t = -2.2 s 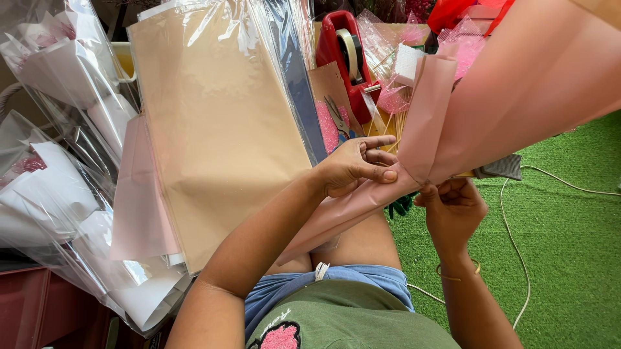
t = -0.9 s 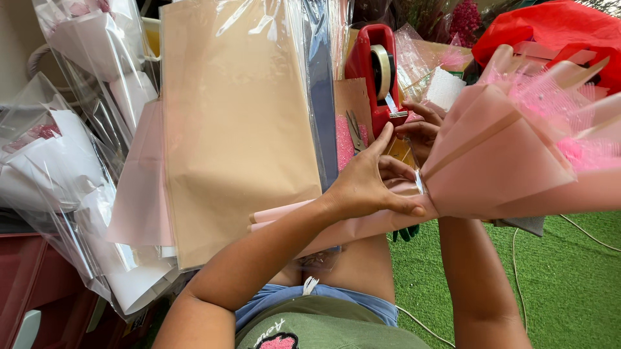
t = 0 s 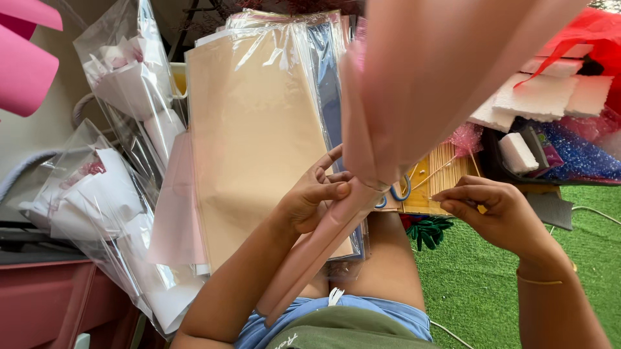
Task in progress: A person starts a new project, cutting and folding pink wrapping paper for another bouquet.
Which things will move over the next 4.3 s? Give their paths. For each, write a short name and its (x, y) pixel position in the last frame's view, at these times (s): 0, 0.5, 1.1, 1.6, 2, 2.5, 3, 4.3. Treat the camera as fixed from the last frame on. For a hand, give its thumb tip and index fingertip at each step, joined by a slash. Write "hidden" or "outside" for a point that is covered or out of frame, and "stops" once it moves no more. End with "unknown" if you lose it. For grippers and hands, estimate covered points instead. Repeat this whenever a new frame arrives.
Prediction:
pink wrapped rose bouquet: (403, 121) (354, 120) (371, 132) (376, 129) (373, 141) (357, 135) (354, 119) (438, 114)
left hand: (344, 188)/(350, 147) (314, 187)/(337, 163) (319, 203)/(356, 172) (335, 200)/(324, 138) (363, 205)/(342, 150) (374, 180)/(340, 151) (371, 164)/(340, 139) (368, 177)/(368, 168)
right hand: (445, 205)/(435, 199) (440, 217)/(429, 206) (432, 182)/(423, 174) (412, 228)/(397, 210) (382, 211)/(385, 208) (378, 169)/(386, 172) (378, 174)/(371, 155) (415, 155)/(421, 136)

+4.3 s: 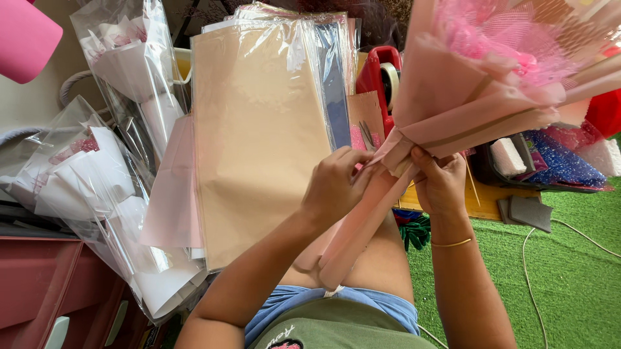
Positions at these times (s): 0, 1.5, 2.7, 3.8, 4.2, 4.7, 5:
pink wrapped rose bouquet: (441, 111) (482, 130) (495, 186) (483, 196) (478, 193) (487, 176) (485, 170)
left hand: (373, 166)/(373, 158) (325, 222)/(342, 193) (446, 213)/(449, 209) (424, 210)/(419, 210) (420, 206)/(425, 208) (430, 202)/(436, 205) (437, 201)/(438, 200)
right hand: (416, 151)/(422, 134) (453, 163)/(465, 144) (397, 115)/(403, 116) (441, 240)/(432, 238) (440, 236)/(437, 233) (464, 220)/(469, 220) (460, 179)/(454, 169)

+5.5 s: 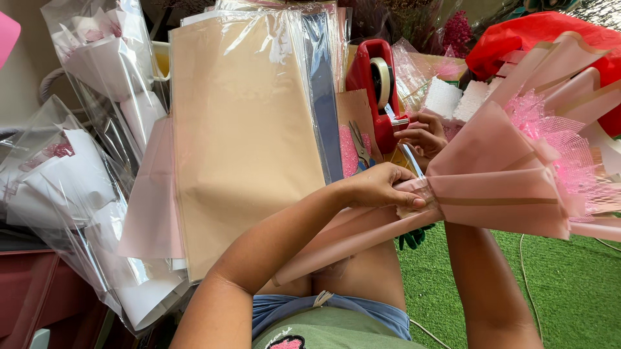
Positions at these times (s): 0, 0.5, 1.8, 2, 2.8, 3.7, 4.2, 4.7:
pink wrapped rose bouquet: (480, 179) (488, 182) (372, 136) (332, 115) (310, 126) (280, 126) (294, 124) (331, 80)
left hand: (423, 207)/(422, 198) (422, 212)/(422, 203) (358, 175)/(341, 158) (326, 160)/(317, 146) (312, 168)/(297, 151) (291, 172)/(283, 160) (306, 159)/(289, 146) (297, 222)/(303, 195)
right hand: (404, 137)/(400, 131) (402, 162)/(398, 167) (347, 194)/(384, 158) (362, 222)/(351, 199) (355, 150)/(355, 146) (346, 150)/(343, 148) (323, 161)/(319, 151) (347, 116)/(351, 115)

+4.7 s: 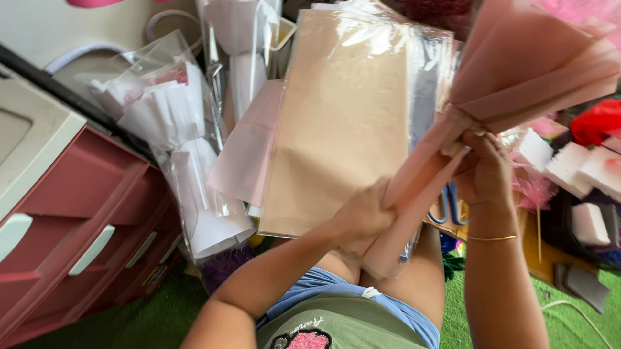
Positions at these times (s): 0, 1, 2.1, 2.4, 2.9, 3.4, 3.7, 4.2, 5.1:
pink wrapped rose bouquet: (485, 97) (424, 101) stops
pink wrapping paper sheet: (245, 150) (250, 146) (244, 184) (295, 169) (341, 176) (349, 194) (346, 191) (345, 181) (336, 169)
left hand: (390, 212)/(398, 191) (238, 144)/(233, 142) (314, 126)/(360, 117) (279, 70)/(272, 69) (306, 85)/(301, 87) (303, 137)/(296, 111) (318, 191)/(312, 149) (308, 170)/(288, 139) (267, 188)/(261, 176)
right hand: (466, 135)/(472, 135) (350, 215)/(359, 185) (370, 167)/(379, 155) (424, 164)/(416, 158) (406, 173)/(413, 171) (411, 219)/(419, 220) (401, 221)/(410, 219) (390, 202)/(400, 197) (387, 188)/(397, 190)

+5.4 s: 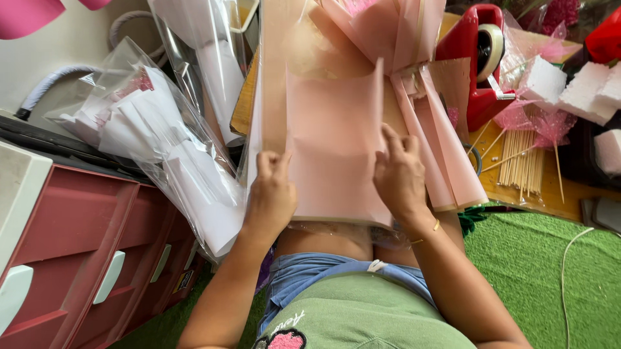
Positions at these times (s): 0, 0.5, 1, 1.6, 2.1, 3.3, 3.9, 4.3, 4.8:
left hand: (284, 184)/(289, 152) (336, 183)/(331, 148) (326, 138)/(328, 109) (332, 145)/(330, 114) (334, 146)/(330, 114) (334, 148)/(333, 98) stops
right hand: (380, 155)/(385, 128) (343, 153)/(359, 142) (355, 133)/(358, 113) (351, 137)/(350, 117) (348, 138)/(348, 116) (345, 125)/(340, 107) (345, 124)/(339, 107) (485, 73)/(481, 66) (499, 84)/(505, 88)

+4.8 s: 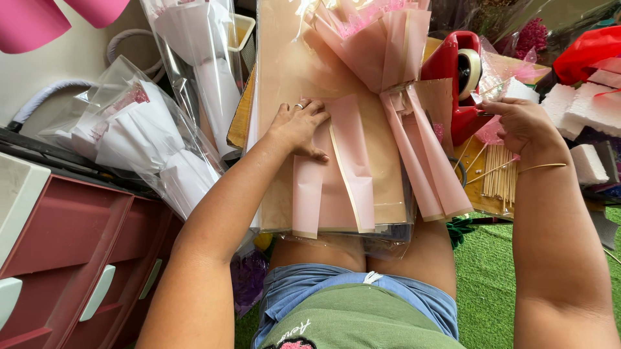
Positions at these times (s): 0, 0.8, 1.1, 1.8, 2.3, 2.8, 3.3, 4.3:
right hand: (479, 103)/(485, 107) (474, 119)/(476, 125) (346, 106)/(350, 75) (329, 102)/(334, 95) (381, 132)/(378, 122) (479, 96)/(477, 109) (478, 127)/(480, 132) (326, 104)/(319, 85)

